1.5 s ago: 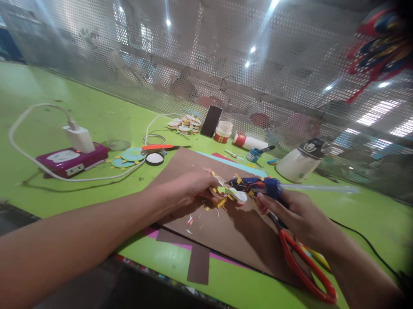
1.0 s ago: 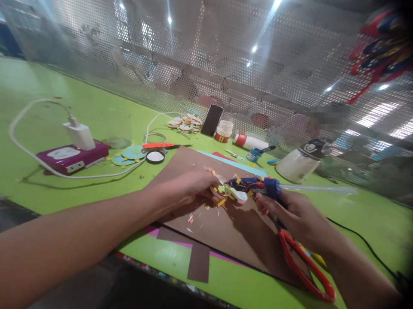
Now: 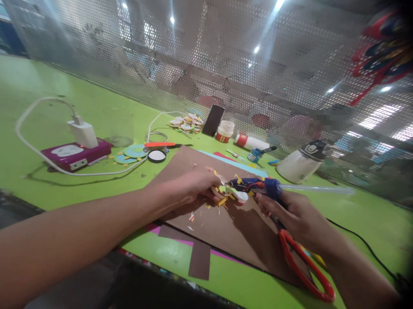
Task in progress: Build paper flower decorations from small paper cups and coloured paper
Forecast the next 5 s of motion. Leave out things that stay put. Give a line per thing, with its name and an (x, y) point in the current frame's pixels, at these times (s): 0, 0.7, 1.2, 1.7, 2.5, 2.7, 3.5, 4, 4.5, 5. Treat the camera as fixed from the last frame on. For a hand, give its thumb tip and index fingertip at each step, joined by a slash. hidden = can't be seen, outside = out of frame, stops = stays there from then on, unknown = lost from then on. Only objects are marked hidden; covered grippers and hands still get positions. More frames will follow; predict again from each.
blue hot glue gun: (259, 185) (260, 186) (261, 186) (268, 182) (263, 196) (263, 203) stops
paper ring with yellow tabs and green strip: (225, 191) (225, 191) (225, 191) (224, 190) (228, 186) (232, 189) (229, 190) (230, 189) (234, 192) (234, 195)
left hand: (223, 189)/(224, 185) (223, 190)/(225, 184) (222, 190)/(223, 184) (221, 188)/(222, 182) (228, 185)/(229, 176) (230, 191)/(235, 182) (236, 190)/(235, 193) (231, 191)/(234, 186) (237, 191)/(237, 188) (240, 194)/(239, 190)
right hand: (258, 196)/(267, 212) (257, 195)/(266, 211) (258, 195)/(266, 210) (265, 192)/(270, 208) (268, 210)/(263, 191) (273, 186)/(269, 186) (237, 198)/(229, 201) (252, 182)/(254, 184) (252, 190)/(252, 189) (250, 192)/(244, 189)

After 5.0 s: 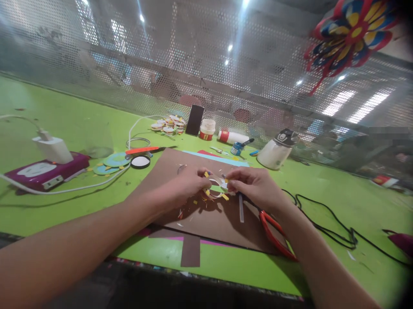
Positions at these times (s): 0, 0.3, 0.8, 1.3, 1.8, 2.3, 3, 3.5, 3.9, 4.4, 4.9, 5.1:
left hand: (221, 186)/(221, 183) (223, 190)/(223, 186) (223, 191)/(221, 190) (221, 192)/(223, 192) (219, 192)/(223, 191) (220, 187)/(219, 183) stops
right hand: (230, 183)/(225, 181) (231, 185)/(219, 167) (227, 189)/(215, 172) (224, 189)/(214, 171) (224, 188)/(214, 171) (228, 185)/(222, 167) (226, 187)/(219, 165) (225, 188)/(218, 166) (223, 187)/(217, 167) (225, 186)/(219, 166) (223, 189)/(219, 169) (223, 189)/(218, 169)

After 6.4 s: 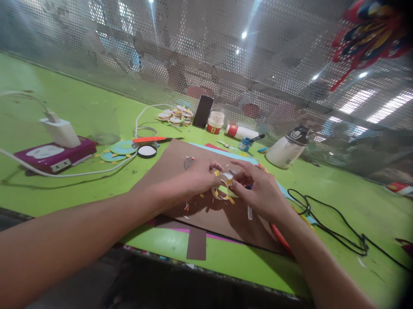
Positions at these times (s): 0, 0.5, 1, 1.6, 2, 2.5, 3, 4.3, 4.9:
paper ring with yellow tabs and green strip: (223, 188) (224, 189) (225, 189) (222, 183) (222, 175) (223, 171) (224, 171) stops
right hand: (234, 183)/(229, 162) (233, 186)/(226, 164) (233, 185)/(225, 164) (248, 168)/(243, 169) (243, 165)/(240, 173) (248, 172)/(235, 165) (249, 176)/(230, 161) (248, 172)/(233, 159) (247, 177)/(227, 160)

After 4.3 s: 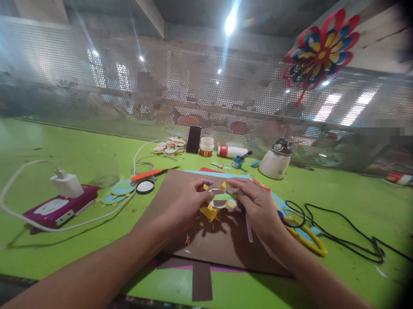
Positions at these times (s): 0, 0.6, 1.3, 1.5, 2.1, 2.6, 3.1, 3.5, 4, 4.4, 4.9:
right hand: (239, 193)/(223, 183) (239, 198)/(218, 185) (242, 197)/(224, 181) (239, 200)/(220, 184) (242, 187)/(233, 176) (232, 188)/(231, 182) (230, 194)/(229, 182) (230, 194)/(229, 182) (230, 194)/(228, 182) (230, 193)/(229, 181) (239, 182)/(237, 176)

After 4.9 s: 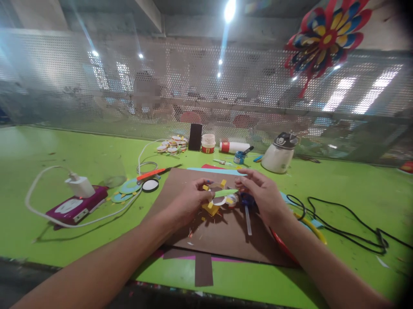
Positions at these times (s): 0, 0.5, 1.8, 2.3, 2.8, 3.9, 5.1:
paper ring with yellow tabs and green strip: (219, 194) (220, 199) (219, 181) (221, 180) (204, 163) (211, 177) (221, 193)
small white paper cup with red band: (231, 200) (231, 200) (231, 200) (231, 200) (226, 198) (234, 172) (230, 186)
left hand: (219, 197)/(217, 183) (223, 199)/(223, 183) (222, 190)/(226, 180) (216, 180)/(221, 173) (198, 160)/(206, 157) (207, 170)/(212, 169) (219, 186)/(232, 180)
right hand: (237, 178)/(237, 172) (225, 197)/(223, 177) (231, 183)/(226, 175) (239, 175)/(232, 173) (226, 190)/(222, 190) (239, 183)/(233, 163) (242, 197)/(224, 176)

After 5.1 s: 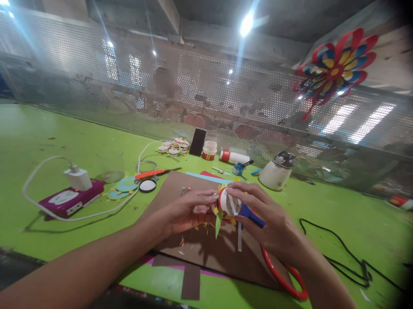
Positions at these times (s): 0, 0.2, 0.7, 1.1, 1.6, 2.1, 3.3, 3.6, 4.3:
left hand: (218, 199)/(232, 195) (219, 200)/(231, 194) (219, 199)/(229, 192) (219, 198)/(229, 191) (218, 196)/(230, 192) (219, 195)/(230, 195) (221, 197)/(231, 196) (222, 199)/(231, 200) (221, 203)/(230, 208)
right hand: (239, 213)/(225, 192) (238, 213)/(223, 192) (233, 218)/(220, 193) (231, 222)/(223, 194) (238, 208)/(239, 180) (235, 209)/(237, 178) (230, 213)/(222, 192) (230, 214)/(221, 194) (229, 217)/(220, 199)

